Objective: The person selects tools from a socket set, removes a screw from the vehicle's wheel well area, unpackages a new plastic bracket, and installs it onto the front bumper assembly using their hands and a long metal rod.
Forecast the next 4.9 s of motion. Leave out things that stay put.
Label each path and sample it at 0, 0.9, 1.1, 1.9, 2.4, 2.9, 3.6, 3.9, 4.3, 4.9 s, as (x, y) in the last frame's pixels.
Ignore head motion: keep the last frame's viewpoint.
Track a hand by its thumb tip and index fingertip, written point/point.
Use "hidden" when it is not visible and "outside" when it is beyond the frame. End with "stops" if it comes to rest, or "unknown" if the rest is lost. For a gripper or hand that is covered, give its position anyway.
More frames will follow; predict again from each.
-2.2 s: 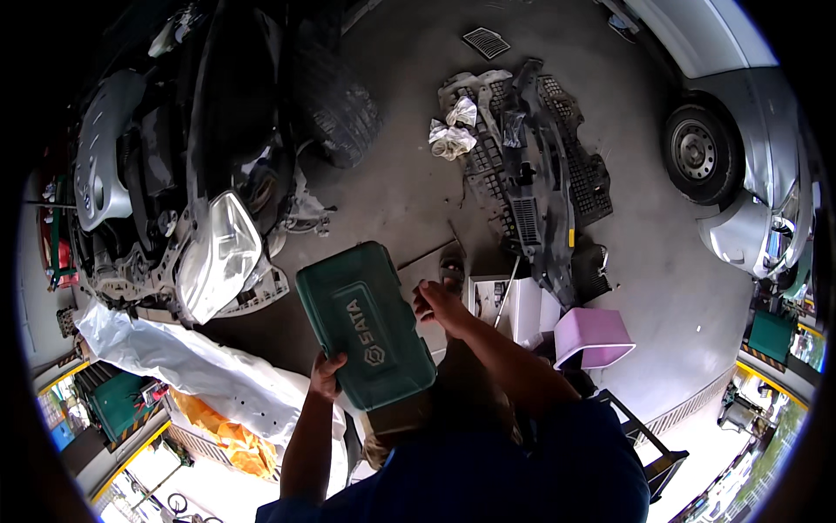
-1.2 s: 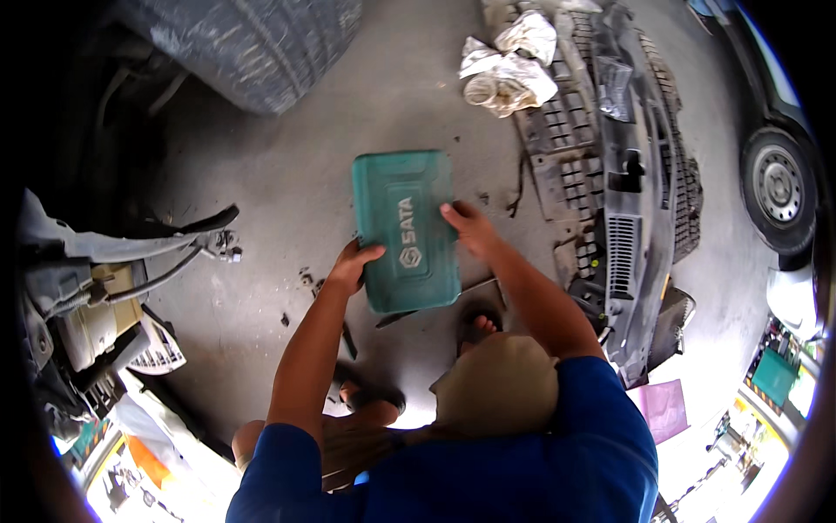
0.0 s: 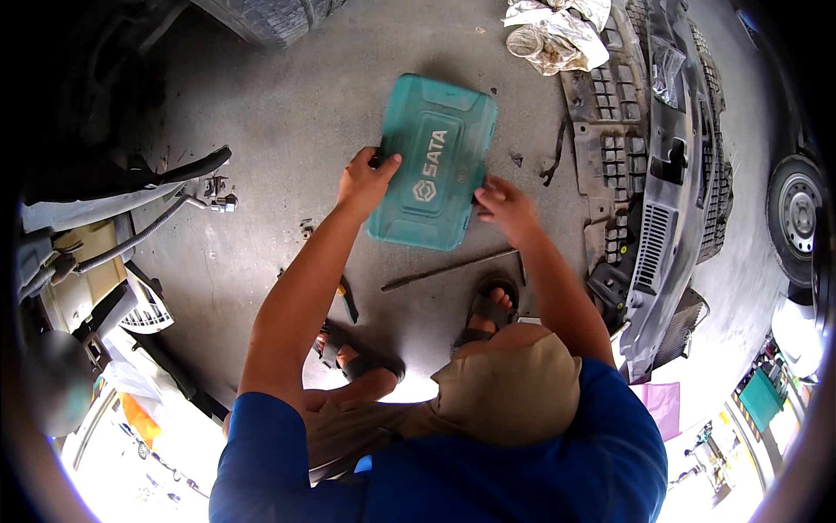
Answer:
green SATA socket set case: (432, 162) (444, 103) (441, 104) (440, 107) (445, 123) (479, 108) (472, 109) stops
black-handled socket driver: hidden hidden hidden hidden hidden (408, 135) (401, 128) (397, 124) (558, 155) (475, 101)
left hand: (401, 156)/(382, 159) (424, 151)/(422, 145) (430, 200)/(431, 184) (383, 105)/(382, 114) (387, 88)/(392, 101) (390, 149)/(388, 149) (387, 180)/(384, 171) (375, 196)/(375, 189) (394, 190)/(395, 185) (378, 203)/(380, 198)
right hand: (481, 183)/(482, 178) (477, 82)/(498, 60) (477, 81)/(496, 64) (484, 70)/(493, 76) (501, 108)/(504, 102) (616, 134)/(591, 120) (396, 115)/(394, 114) (399, 120)/(399, 117) (560, 127)/(560, 115) (450, 110)/(473, 93)

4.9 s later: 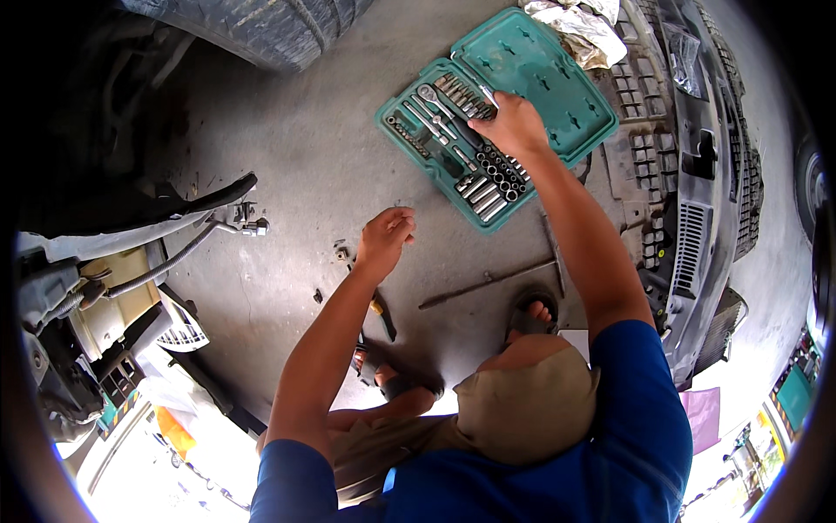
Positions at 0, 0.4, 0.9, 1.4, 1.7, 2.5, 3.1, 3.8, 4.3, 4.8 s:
black-handled socket driver: (498, 110) (488, 96) (479, 91) (479, 92) (484, 111) (435, 174) (437, 216) hidden hidden hidden
small chrome bit socket: hidden hidden hidden hidden hidden (397, 171) (392, 200) hidden hidden hidden
left hand: (410, 221)/(412, 216) (405, 219)/(407, 214) (406, 219)/(408, 216) (420, 210)/(423, 205) (427, 191)/(432, 182) (382, 164)/(400, 162) (383, 183)/(400, 191) unknown
right hand: (474, 122)/(495, 102) (463, 114)/(485, 92) (461, 104)/(479, 89) (465, 96)/(472, 95) (467, 110)/(467, 106) (412, 187)/(427, 166) (409, 230)/(398, 205) unknown

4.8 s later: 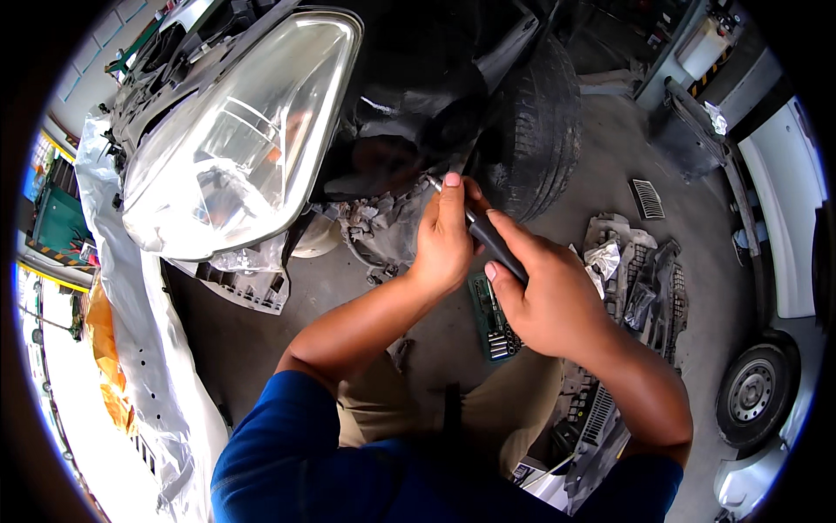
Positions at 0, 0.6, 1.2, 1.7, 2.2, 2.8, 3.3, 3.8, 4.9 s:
black-handled socket driver: (483, 231) (491, 248) (493, 228) (493, 230) (505, 232) (471, 239) (465, 244) (473, 241) (506, 233)
left hand: (449, 174)/(477, 198) (448, 163)/(470, 198) (451, 162)/(474, 192) (450, 166)/(477, 197) (477, 179)/(483, 210) (454, 176)/(460, 200) (441, 180)/(449, 201) (444, 173)/(456, 192) (447, 160)/(466, 188)
right hand: (499, 265)/(495, 216) (498, 264)/(486, 229) (506, 267)/(489, 239) (510, 272)/(493, 236) (533, 259)/(515, 243) (498, 266)/(478, 264) (497, 261)/(471, 257) (501, 283)/(475, 239) (533, 277)/(499, 236)

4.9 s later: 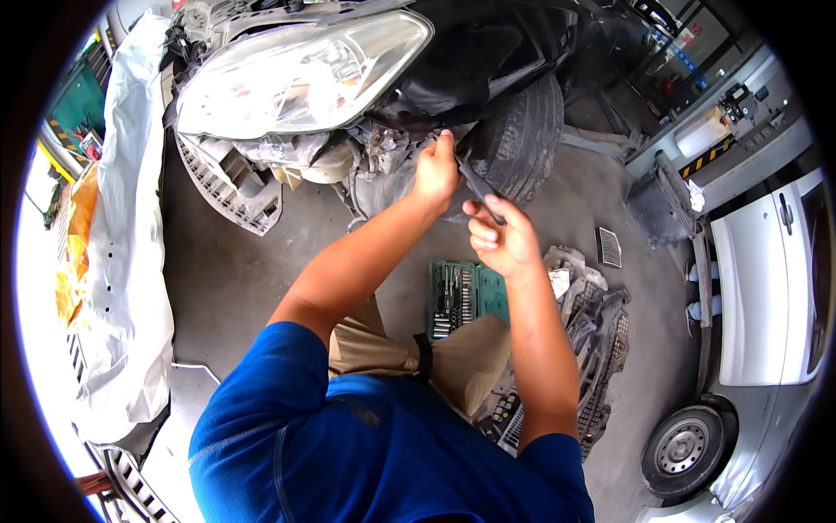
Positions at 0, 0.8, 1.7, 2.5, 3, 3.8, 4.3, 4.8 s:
black-handled socket driver: (474, 183) (464, 168) (477, 180) (482, 187) (480, 183) (484, 181) stops
right hand: (487, 203)/(470, 177) (473, 199)/(469, 158) (498, 190)/(484, 191) (492, 201)/(495, 186) (495, 202)/(489, 192) (508, 202)/(507, 191) (493, 209)/(500, 189) (496, 207)/(508, 190)

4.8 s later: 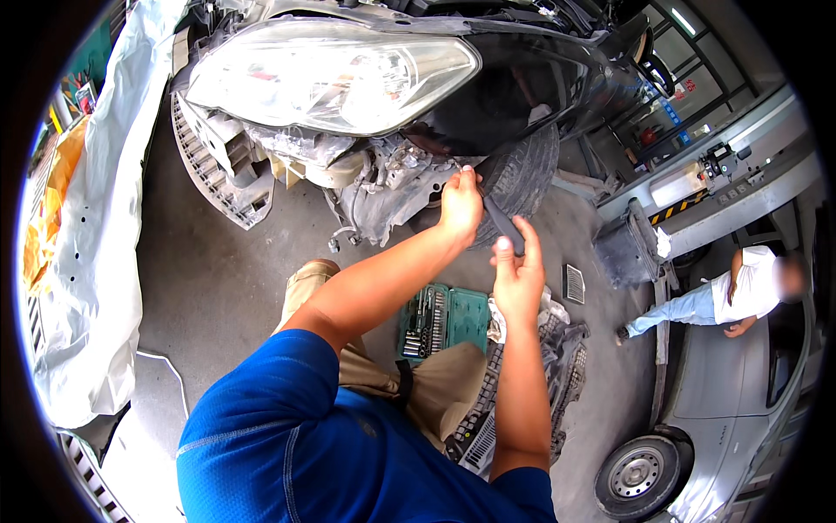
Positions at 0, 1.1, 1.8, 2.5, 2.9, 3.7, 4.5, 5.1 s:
right hand: (505, 238)/(515, 224) (506, 241)/(516, 227) (499, 238)/(512, 225) (508, 241)/(514, 232) (522, 236)/(498, 236) (516, 243)/(526, 234) (515, 248)/(520, 235) (514, 246)/(511, 245)

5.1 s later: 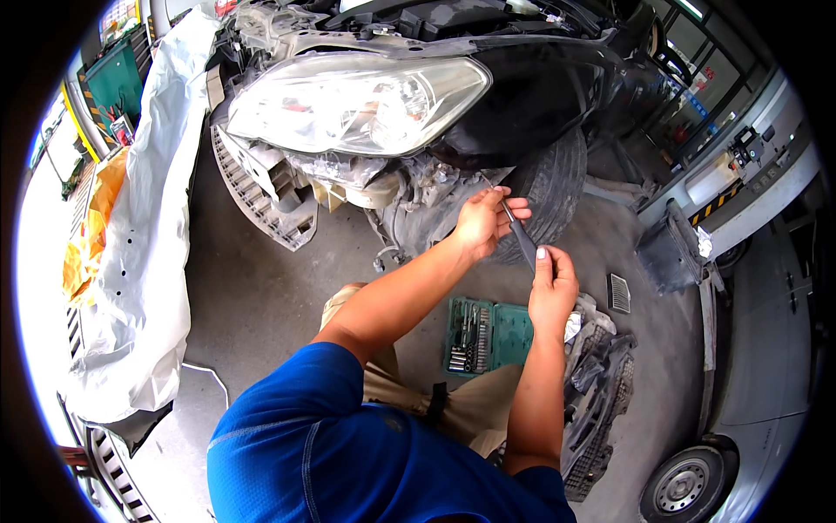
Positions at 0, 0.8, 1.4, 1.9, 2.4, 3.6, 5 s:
black-handled socket driver: (520, 235) (535, 237) (517, 243) (501, 245) (525, 290) (451, 211) (468, 188)
small chrome bit socket: (490, 184) (501, 195) (493, 199) (487, 197) (530, 243) (499, 181) (505, 159)
left hand: (498, 186)/(507, 192) (525, 215)/(534, 221) (517, 208)/(519, 215) (482, 177)/(492, 186) (475, 182)/(481, 185) (421, 181)/(417, 177) (426, 182)/(414, 188)
right hand: (543, 250)/(541, 250) (541, 262)/(546, 252) (521, 269)/(534, 249) (506, 269)/(509, 253) (523, 315)/(524, 294) (460, 179)/(450, 183) (459, 174)/(456, 177)

